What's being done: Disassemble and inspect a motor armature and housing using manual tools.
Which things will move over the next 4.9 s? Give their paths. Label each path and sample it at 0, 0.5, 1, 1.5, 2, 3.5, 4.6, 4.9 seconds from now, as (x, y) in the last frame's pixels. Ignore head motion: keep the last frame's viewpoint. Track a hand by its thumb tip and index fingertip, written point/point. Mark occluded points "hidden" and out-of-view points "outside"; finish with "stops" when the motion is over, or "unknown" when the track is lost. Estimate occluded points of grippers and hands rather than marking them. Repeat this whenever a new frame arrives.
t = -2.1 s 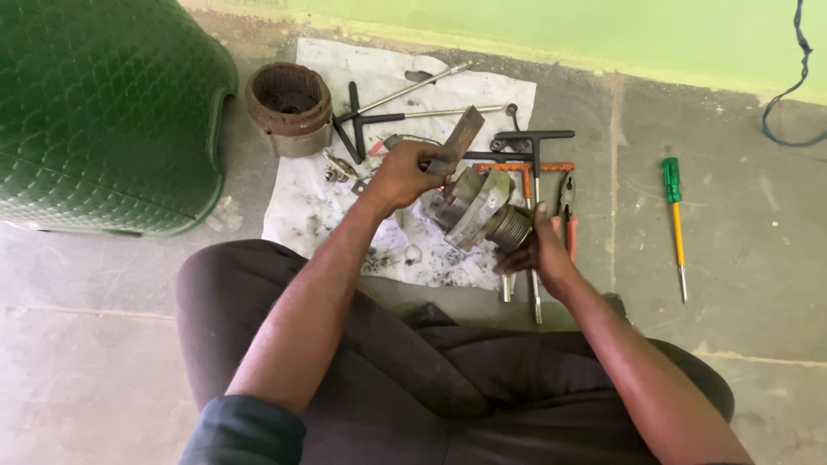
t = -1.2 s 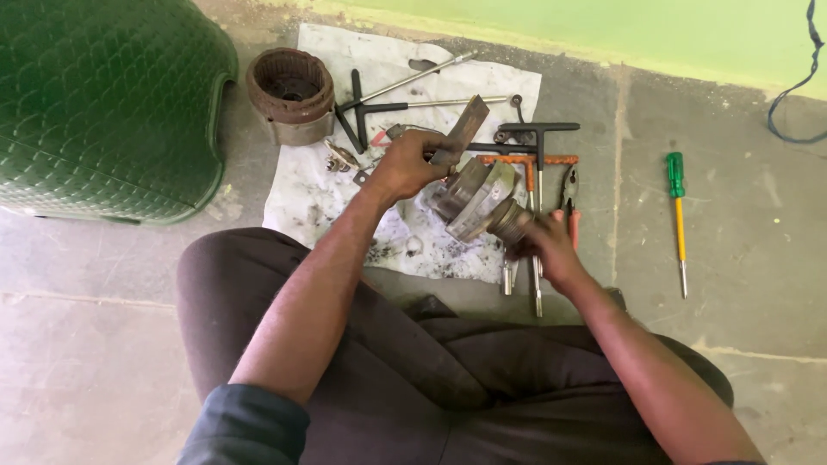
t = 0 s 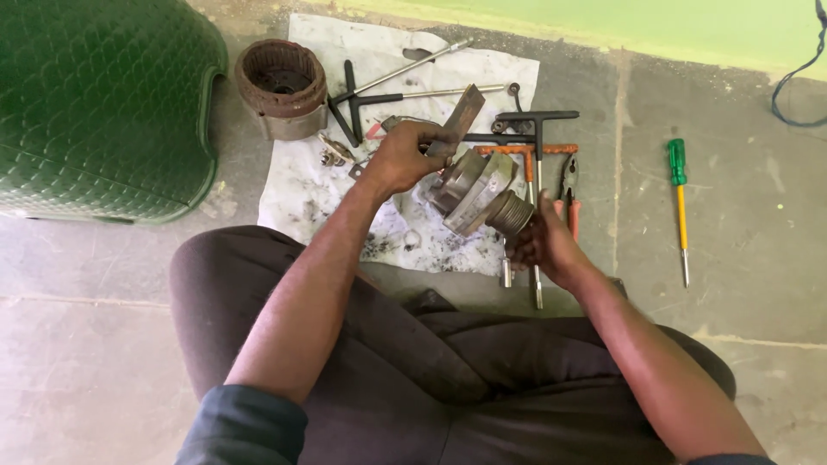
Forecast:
right hand: (544, 196)/(506, 224) (534, 193)/(507, 213) (518, 214)/(514, 204) (496, 235)/(528, 198) (504, 230)/(537, 191) (531, 200)/(511, 203) (496, 220)/(522, 190) (526, 198)/(531, 181)

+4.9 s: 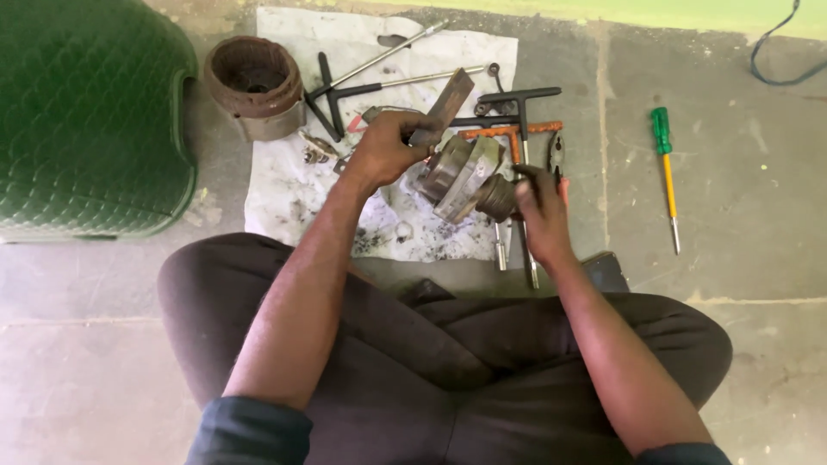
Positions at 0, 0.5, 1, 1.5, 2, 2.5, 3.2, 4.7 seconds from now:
right hand: (518, 188)/(522, 169) (531, 180)/(499, 188) (537, 179)/(494, 196) (541, 189)/(496, 202) (522, 193)/(506, 209) (491, 220)/(520, 183) (527, 189)/(513, 210) (483, 238)/(512, 179)

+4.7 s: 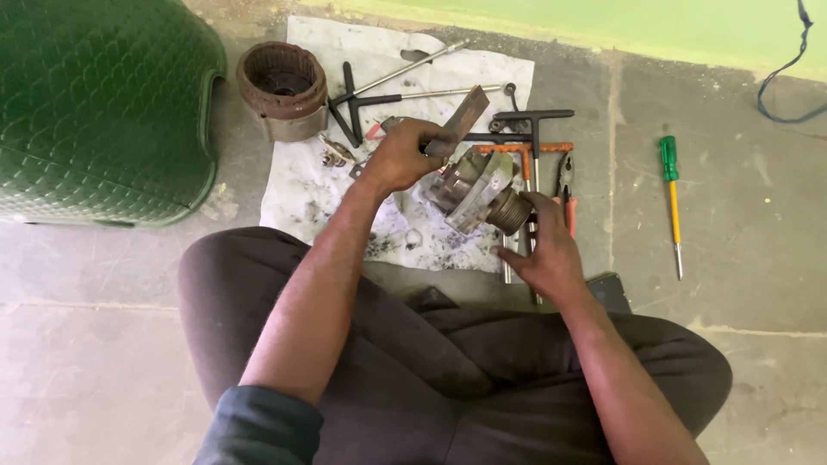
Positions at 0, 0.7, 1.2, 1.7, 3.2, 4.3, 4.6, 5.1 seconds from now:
left hand: (444, 163)/(451, 138) (442, 159)/(452, 134) (444, 154)/(448, 135) (443, 161)/(451, 138) (438, 159)/(447, 135) (440, 163)/(446, 135) (438, 160)/(444, 135) (431, 151)/(443, 129)
right hand: (494, 248)/(527, 193) (513, 225)/(527, 197) (498, 233)/(526, 195) (492, 241)/(526, 192) (538, 197)/(504, 211) (528, 195)/(517, 201) (494, 224)/(530, 185) (544, 193)/(517, 191)

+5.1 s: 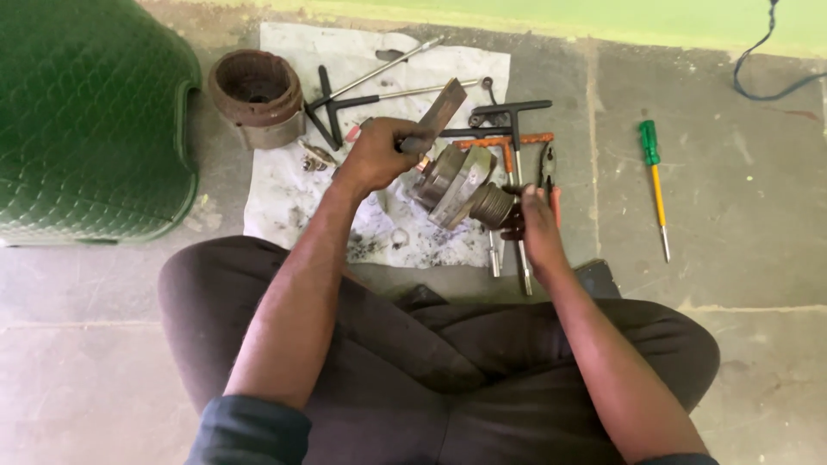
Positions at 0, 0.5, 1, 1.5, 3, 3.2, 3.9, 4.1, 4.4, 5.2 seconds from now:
right hand: (531, 191)/(506, 190) (530, 194)/(501, 201) (530, 190)/(492, 217) (518, 192)/(495, 213) (502, 200)/(496, 200) (519, 189)/(493, 205) (508, 196)/(519, 175) (486, 221)/(502, 184) (518, 186)/(512, 182) (475, 226)/(507, 186)

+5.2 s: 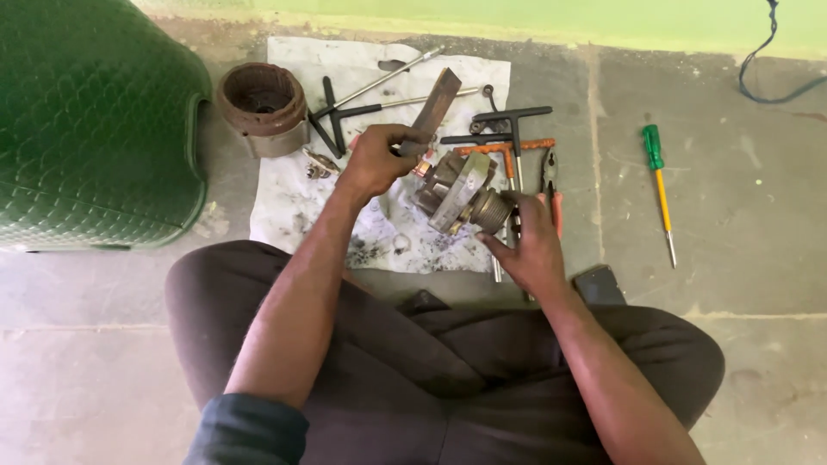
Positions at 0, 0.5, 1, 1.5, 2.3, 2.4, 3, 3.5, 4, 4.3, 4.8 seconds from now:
dark sandpaper strip: (434, 110) (432, 112) (434, 111) (440, 112) (419, 106) (410, 98) (390, 113) (374, 161) (405, 143) (394, 153) (398, 207)
left hand: (417, 159)/(423, 138) (417, 161)/(424, 141) (417, 162)/(422, 141) (417, 164)/(425, 140) (413, 154)/(414, 134) (410, 145)/(409, 127) (395, 101)/(380, 93) (386, 124)/(378, 117) (401, 136)/(405, 135) (399, 121)/(397, 114) (405, 202)/(408, 186)
right hand: (477, 231)/(508, 192) (465, 234)/(512, 184) (505, 201)/(509, 186) (509, 202)/(501, 199) (513, 200)/(523, 185) (512, 200)/(520, 185) (505, 205)/(515, 184) (494, 213)/(510, 188) (484, 227)/(509, 195) stops

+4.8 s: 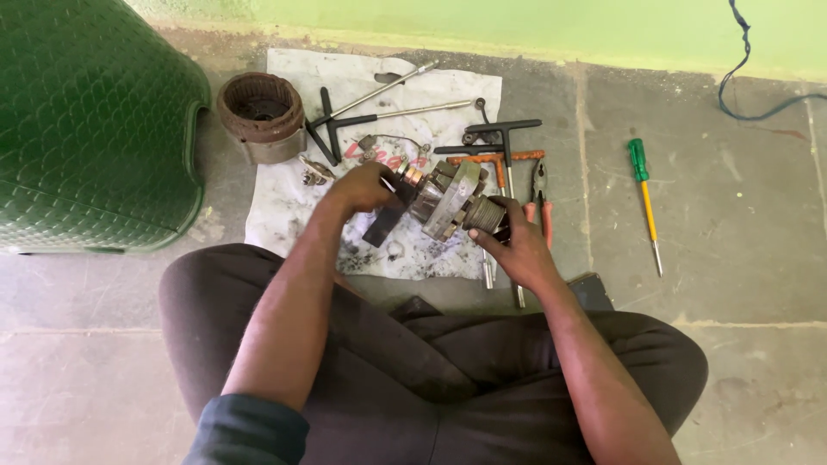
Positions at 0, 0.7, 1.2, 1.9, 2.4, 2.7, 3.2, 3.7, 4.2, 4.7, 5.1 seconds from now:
dark sandpaper strip: (389, 213) (396, 167) (402, 197) (406, 199) (412, 194) (412, 188) (410, 185) (410, 164) (413, 173) (415, 164) (418, 129)
left hand: (396, 208)/(399, 192) (407, 167)/(398, 145) (412, 176)/(416, 158) (427, 164)/(424, 168) (429, 165)/(423, 175) (426, 160)/(423, 172) (420, 161)/(419, 175) (400, 122)/(418, 173) (397, 176)/(397, 153) (390, 198)/(407, 175) (386, 149)/(399, 128)
right hand: (473, 233)/(497, 200) (474, 233)/(499, 201) (473, 232)/(497, 200) (477, 237)/(498, 197) (476, 236)/(497, 199) (519, 197)/(495, 207) (519, 200)/(480, 221) (480, 233)/(497, 196) (475, 236)/(494, 197) stops

